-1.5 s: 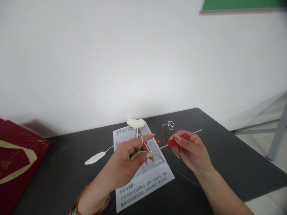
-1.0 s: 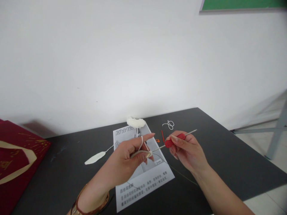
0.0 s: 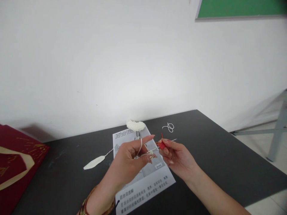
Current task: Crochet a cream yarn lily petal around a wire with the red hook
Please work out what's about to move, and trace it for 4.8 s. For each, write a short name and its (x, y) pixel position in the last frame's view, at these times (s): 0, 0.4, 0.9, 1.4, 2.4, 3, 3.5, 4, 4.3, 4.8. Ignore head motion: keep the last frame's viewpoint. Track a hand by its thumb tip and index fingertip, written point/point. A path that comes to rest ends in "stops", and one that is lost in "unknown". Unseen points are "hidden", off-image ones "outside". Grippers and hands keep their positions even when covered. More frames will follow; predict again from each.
red-handled crochet hook: (163, 145) (164, 144) (170, 142) (165, 165) (177, 151) (179, 157) (180, 154) (165, 144) (165, 144) (165, 147)
cream crochet petal on wire: (147, 156) (148, 156) (149, 150) (147, 153) (139, 159) (141, 173) (143, 181) (150, 157) (151, 156) (150, 154)
left hand: (156, 154)/(155, 154) (156, 153)/(157, 140) (155, 147)/(152, 134) (154, 145)/(147, 129) (145, 161)/(149, 137) (140, 181)/(155, 155) (143, 187)/(155, 170) (158, 158)/(161, 145) (156, 161)/(159, 146) (155, 153)/(158, 143)
right hand: (163, 141)/(160, 143) (164, 139)/(161, 142) (168, 138)/(164, 139) (162, 161)/(156, 153) (174, 151)/(170, 148) (179, 162)/(173, 160) (178, 157)/(174, 159) (162, 140)/(160, 143) (162, 140)/(158, 143) (160, 146)/(158, 147)

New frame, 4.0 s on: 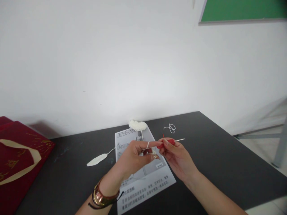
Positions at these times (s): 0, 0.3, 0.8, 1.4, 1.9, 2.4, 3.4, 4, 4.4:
red-handled crochet hook: (166, 144) (167, 143) (166, 146) (160, 146) (159, 152) (157, 152) (164, 148) (165, 148) (167, 148)
cream crochet petal on wire: (152, 156) (152, 155) (151, 152) (147, 153) (142, 169) (143, 162) (152, 169) (152, 167) (151, 165)
left hand: (159, 157)/(162, 144) (157, 160)/(160, 145) (157, 152)/(160, 143) (155, 153)/(153, 140) (156, 159)/(154, 148) (151, 158)/(149, 144) (151, 161)/(152, 147) (150, 169)/(149, 144) (159, 155)/(154, 137)
right hand: (164, 140)/(161, 142) (164, 140)/(160, 143) (162, 145)/(159, 147) (156, 146)/(153, 148) (150, 155)/(150, 157) (147, 159)/(149, 156) (154, 155)/(157, 151) (153, 153)/(157, 150) (155, 151)/(158, 150)

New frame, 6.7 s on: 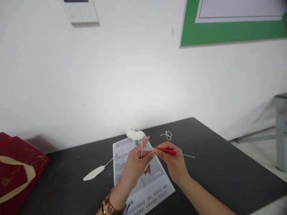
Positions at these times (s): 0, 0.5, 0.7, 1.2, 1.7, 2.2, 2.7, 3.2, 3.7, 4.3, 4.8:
red-handled crochet hook: (166, 151) (163, 152) (162, 151) (160, 154) (158, 156) (159, 159) (161, 167) (156, 170) (148, 154) (159, 156) (159, 156)
cream crochet petal on wire: (150, 159) (145, 163) (141, 165) (138, 171) (134, 173) (133, 175) (136, 179) (133, 176) (128, 166) (143, 171) (144, 162)
left hand: (156, 151)/(148, 138) (152, 151)/(145, 137) (150, 154)/(145, 137) (149, 157)/(144, 140) (147, 160)/(142, 141) (147, 164)/(144, 142) (149, 166)/(144, 144) (146, 165)/(143, 144) (135, 151)/(130, 135) (147, 156)/(138, 140) (146, 155)/(139, 139)
right hand: (155, 150)/(158, 150) (152, 152)/(155, 153) (152, 153)/(155, 153) (149, 158)/(153, 156) (149, 163)/(148, 158) (151, 164)/(153, 166) (151, 166)/(149, 169) (161, 153)/(162, 159) (155, 173)/(146, 153) (149, 157)/(149, 157) (151, 155)/(149, 155)

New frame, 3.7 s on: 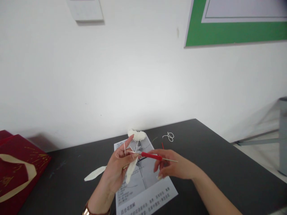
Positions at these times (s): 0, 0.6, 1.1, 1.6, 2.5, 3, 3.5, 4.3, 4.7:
red-handled crochet hook: (152, 156) (163, 159) (163, 158) (157, 157) (158, 150) (161, 150) (161, 151) (164, 151) (168, 170)
cream crochet petal on wire: (131, 168) (147, 174) (148, 165) (145, 163) (145, 164) (145, 162) (147, 164) (146, 164) (139, 171)
left hand: (138, 153)/(133, 136) (151, 158)/(141, 141) (150, 157)/(142, 141) (147, 157)/(139, 140) (148, 160)/(138, 138) (148, 159)/(139, 138) (150, 161)/(142, 140) (150, 161)/(141, 140) (148, 159)/(143, 141)
right hand: (159, 176)/(149, 155) (152, 159)/(152, 159) (155, 157)/(153, 157) (155, 150)/(153, 164) (153, 151)/(152, 150) (155, 149)/(154, 150) (157, 148)/(157, 154) (158, 150)/(157, 154) (158, 167)/(153, 162)

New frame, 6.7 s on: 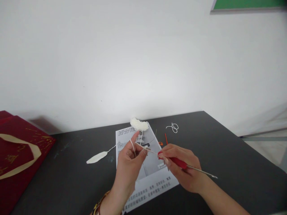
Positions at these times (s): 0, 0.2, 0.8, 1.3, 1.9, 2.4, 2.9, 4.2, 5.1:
red-handled crochet hook: (175, 161) (172, 156) (166, 170) (179, 168) (183, 151) (171, 146) (167, 145) (171, 152) (180, 151)
cream crochet petal on wire: (145, 150) (146, 149) (145, 147) (145, 148) (148, 161) (149, 157) (145, 154) (142, 155) (139, 161)
left hand: (150, 147)/(138, 132) (149, 148)/(138, 133) (147, 147)/(138, 132) (146, 148)/(146, 151) (152, 161)/(150, 161) (153, 156)/(151, 140) (150, 152)/(148, 137) (150, 154)/(147, 134) (149, 165)/(150, 138)
right hand: (166, 160)/(160, 159) (164, 156)/(160, 150) (164, 171)/(155, 163) (169, 164)/(162, 159) (176, 150)/(172, 152) (168, 142)/(163, 146) (164, 141)/(159, 144) (166, 154)/(161, 152) (176, 153)/(171, 152)

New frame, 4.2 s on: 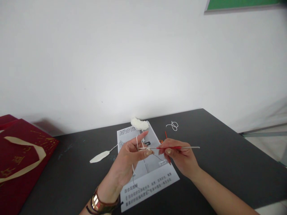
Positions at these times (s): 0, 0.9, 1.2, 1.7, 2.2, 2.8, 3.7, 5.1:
red-handled crochet hook: (170, 148) (178, 147) (181, 153) (177, 150) (176, 148) (177, 149) (178, 147) (164, 143)
cream crochet petal on wire: (143, 152) (140, 158) (139, 159) (141, 158) (140, 156) (140, 156) (142, 160) (146, 153)
left hand: (150, 151)/(147, 133) (150, 161)/(150, 136) (148, 165)/(152, 139) (150, 160)/(150, 137) (149, 158)/(148, 136) (149, 156)/(150, 145) (149, 163)/(152, 146) (154, 153)/(145, 129)
right hand: (165, 150)/(161, 148) (175, 149)/(170, 148) (175, 157)/(172, 156) (172, 153)/(168, 151) (171, 150)/(168, 149) (171, 152)/(167, 151) (172, 149)/(169, 149) (162, 138)/(158, 143)

